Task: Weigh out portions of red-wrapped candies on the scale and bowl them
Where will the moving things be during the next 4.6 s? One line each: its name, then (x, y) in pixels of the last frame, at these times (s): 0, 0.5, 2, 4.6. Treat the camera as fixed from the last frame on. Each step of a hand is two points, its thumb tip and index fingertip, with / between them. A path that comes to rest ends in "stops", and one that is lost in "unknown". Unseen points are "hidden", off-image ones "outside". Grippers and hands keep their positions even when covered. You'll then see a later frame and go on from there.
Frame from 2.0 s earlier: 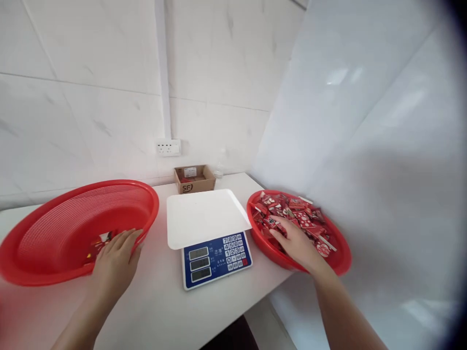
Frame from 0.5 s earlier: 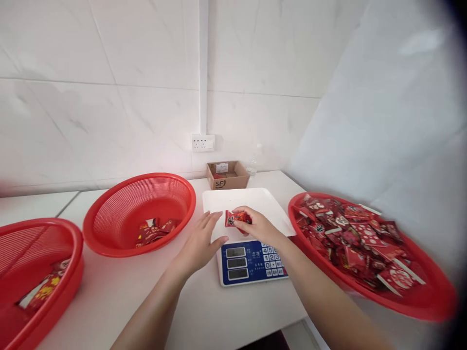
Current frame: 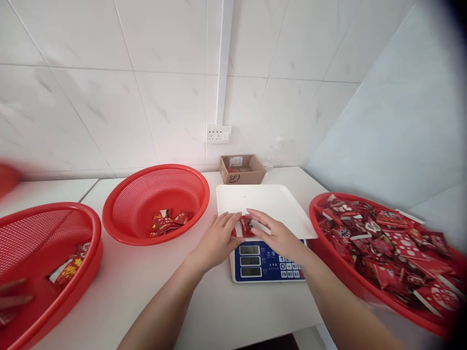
red candy packet with white lettering: hidden hidden (259, 209) (265, 233)
left hand: (242, 238)/(244, 215) (239, 231)/(236, 206) (242, 242)/(243, 212) (217, 217)/(217, 195)

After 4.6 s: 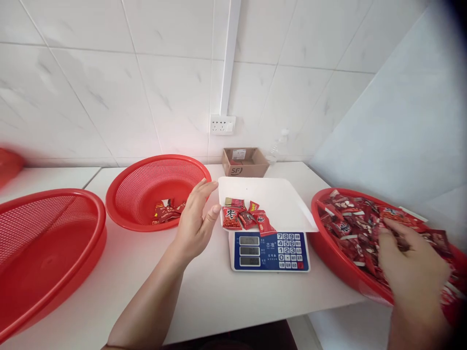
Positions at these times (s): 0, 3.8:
bunch of red-wrapped candies: (239, 217) (255, 226)
left hand: (219, 206)/(219, 185) (252, 239)/(249, 204)
right hand: (377, 226)/(377, 218) (324, 243)/(321, 231)

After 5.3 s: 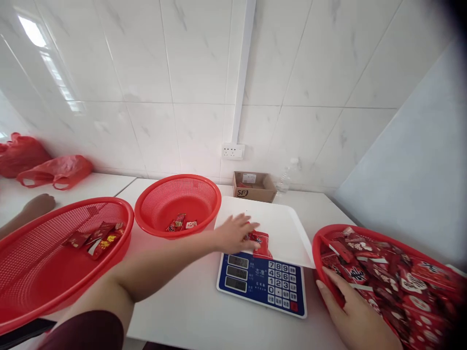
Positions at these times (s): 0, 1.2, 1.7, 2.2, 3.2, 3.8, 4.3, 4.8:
red candy packet with white lettering: (260, 244) (198, 208) (186, 211) hidden hidden hidden hidden hidden
plain red candy packet: hidden hidden hidden hidden hidden (291, 202) (229, 223) (229, 223)
left hand: (260, 246)/(259, 225) (204, 209)/(200, 208) (191, 209)/(188, 210) (200, 222)/(200, 215) (218, 219)/(221, 211) (218, 223)/(222, 214) (226, 233)/(230, 219) (224, 233)/(229, 220)

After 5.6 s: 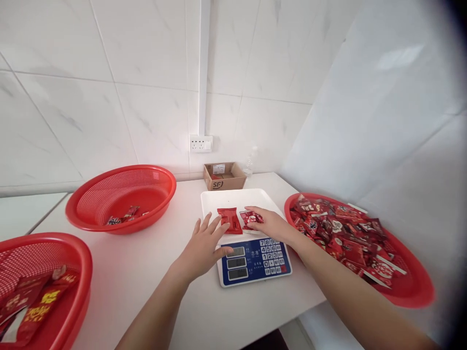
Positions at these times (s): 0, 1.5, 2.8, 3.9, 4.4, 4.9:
bunch of small red and white candies: hidden (345, 250) (240, 231) (236, 230) stops
left hand: (233, 247)/(230, 224) (225, 238)/(223, 221) (226, 245)/(227, 229) (220, 237)/(219, 224) (226, 238)/(226, 222) (225, 237)/(224, 221)
right hand: (248, 223)/(244, 207) (351, 261)/(340, 236) (253, 234)/(243, 232) (266, 222)/(263, 209) (350, 264)/(342, 242) unknown

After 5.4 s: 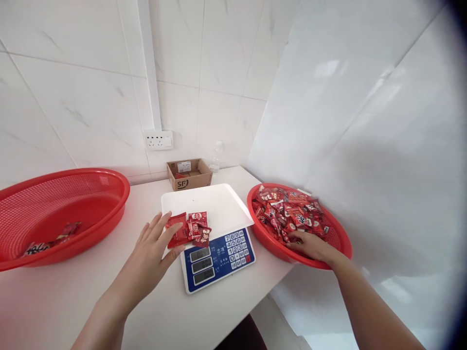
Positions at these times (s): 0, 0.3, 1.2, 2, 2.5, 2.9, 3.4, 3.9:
red candy packet with white dots: hidden (301, 230) (194, 219) stops
left hand: (181, 243)/(182, 225) (180, 244)/(182, 225) (179, 251)/(182, 226) (174, 247)/(175, 225) (174, 241)/(177, 224) (182, 244)/(185, 227) (194, 250)/(199, 238) (195, 247)/(201, 249)
right hand: (286, 242)/(288, 243) (297, 225)/(297, 231) (207, 214)/(199, 211) (231, 223)/(229, 215) (269, 228)/(269, 222) stops

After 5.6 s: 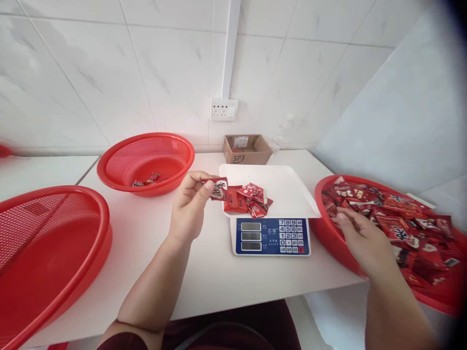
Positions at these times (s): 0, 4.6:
left hand: (213, 181)/(210, 181) (239, 210)/(231, 182)

